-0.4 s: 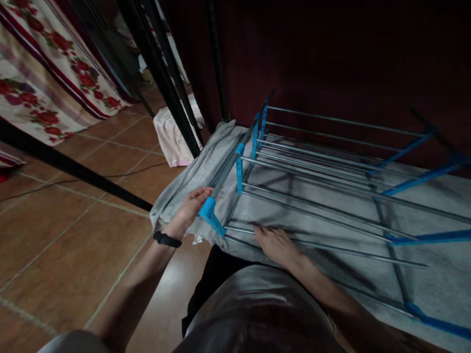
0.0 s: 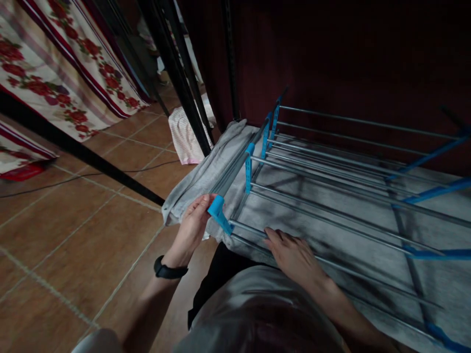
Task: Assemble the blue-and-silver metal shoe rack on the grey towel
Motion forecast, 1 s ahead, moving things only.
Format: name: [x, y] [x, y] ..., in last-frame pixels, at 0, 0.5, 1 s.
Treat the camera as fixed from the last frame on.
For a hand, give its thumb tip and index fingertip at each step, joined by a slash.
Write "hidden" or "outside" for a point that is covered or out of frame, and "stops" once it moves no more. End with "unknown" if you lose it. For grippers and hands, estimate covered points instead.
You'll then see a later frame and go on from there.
left hand: [212, 197]/[218, 200] [208, 199]/[223, 205] [207, 193]/[229, 201]
right hand: [267, 243]/[265, 236] [266, 246]/[263, 236] [262, 241]/[258, 228]

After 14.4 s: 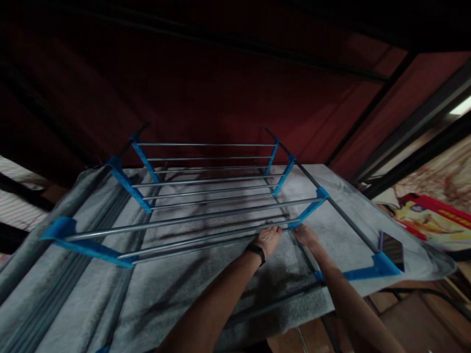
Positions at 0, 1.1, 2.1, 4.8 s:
silver metal rod: [221, 242] [219, 241] [217, 242] [230, 245]
left hand: [274, 238]/[280, 234] [282, 231]/[286, 225] [282, 230]/[287, 226] [261, 242]/[261, 244]

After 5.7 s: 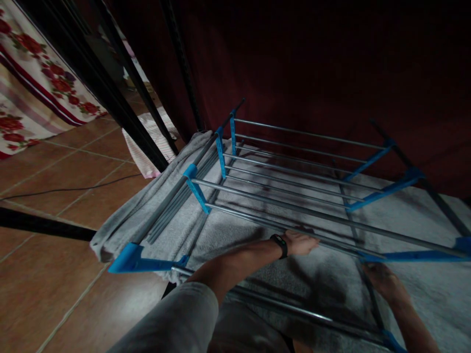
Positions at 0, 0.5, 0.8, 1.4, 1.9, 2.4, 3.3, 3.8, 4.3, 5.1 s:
left hand: [316, 247]/[316, 247] [314, 249]/[313, 249] [302, 242]/[303, 245] [263, 229]/[268, 227] [243, 301]/[255, 291] [129, 280]/[139, 272] unknown

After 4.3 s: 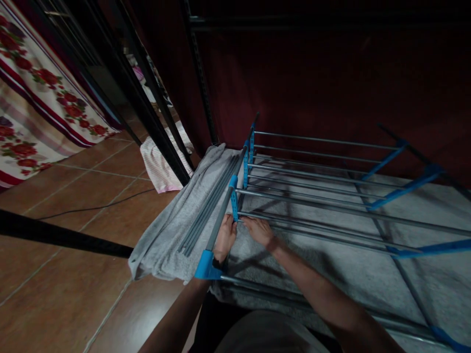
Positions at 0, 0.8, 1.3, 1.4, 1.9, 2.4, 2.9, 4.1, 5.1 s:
blue-and-silver metal shoe rack: [308, 210] [305, 210] [306, 208] [306, 207] [302, 203] [305, 203] [312, 203] [301, 198] [301, 198]
silver metal rod: [315, 299] [315, 299] [315, 299] [315, 299] [315, 299] [308, 287] [306, 284] [305, 273] [313, 281]
silver metal rod: [311, 235] [310, 236] [310, 235] [309, 235] [305, 227] stops
left hand: [235, 223]/[239, 222] [236, 223]/[239, 221] [235, 223]/[237, 223] [235, 223]/[237, 223] [237, 222]/[236, 222] [241, 212]/[236, 214] [239, 216]/[235, 215] [224, 283]/[223, 274] unknown
right hand: [244, 224]/[238, 221] [245, 222]/[239, 222] [250, 223]/[244, 218] [255, 222]/[250, 222] [265, 236]/[259, 237] [304, 293]/[303, 281] [300, 287]/[299, 277] [329, 286]/[317, 271] [316, 288]/[312, 273]

